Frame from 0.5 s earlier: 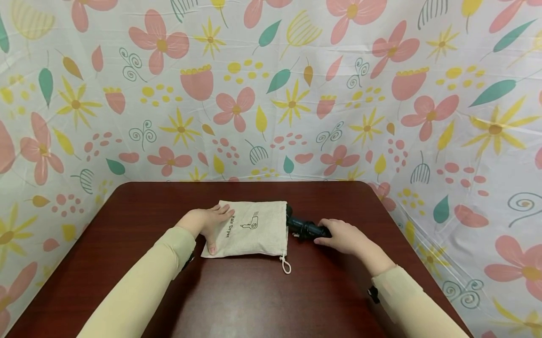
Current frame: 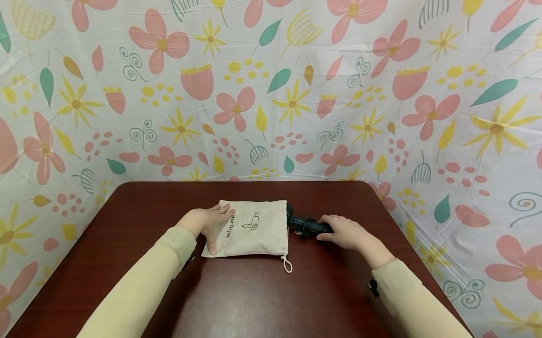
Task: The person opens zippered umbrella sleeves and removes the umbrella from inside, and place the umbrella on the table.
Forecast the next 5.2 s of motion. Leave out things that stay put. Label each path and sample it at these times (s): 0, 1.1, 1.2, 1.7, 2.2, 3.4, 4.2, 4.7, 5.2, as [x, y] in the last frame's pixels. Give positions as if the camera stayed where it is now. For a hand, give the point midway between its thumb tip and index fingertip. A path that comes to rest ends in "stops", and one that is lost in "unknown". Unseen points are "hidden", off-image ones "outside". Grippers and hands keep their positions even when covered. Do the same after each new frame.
dark green hair dryer: [302, 223] [303, 224] [303, 224] [305, 224] [305, 219] [309, 218] [325, 198] [344, 188] [346, 188]
right hand: [326, 231] [330, 237] [331, 238] [334, 238] [333, 226] [338, 230] [358, 209] [373, 207] unknown

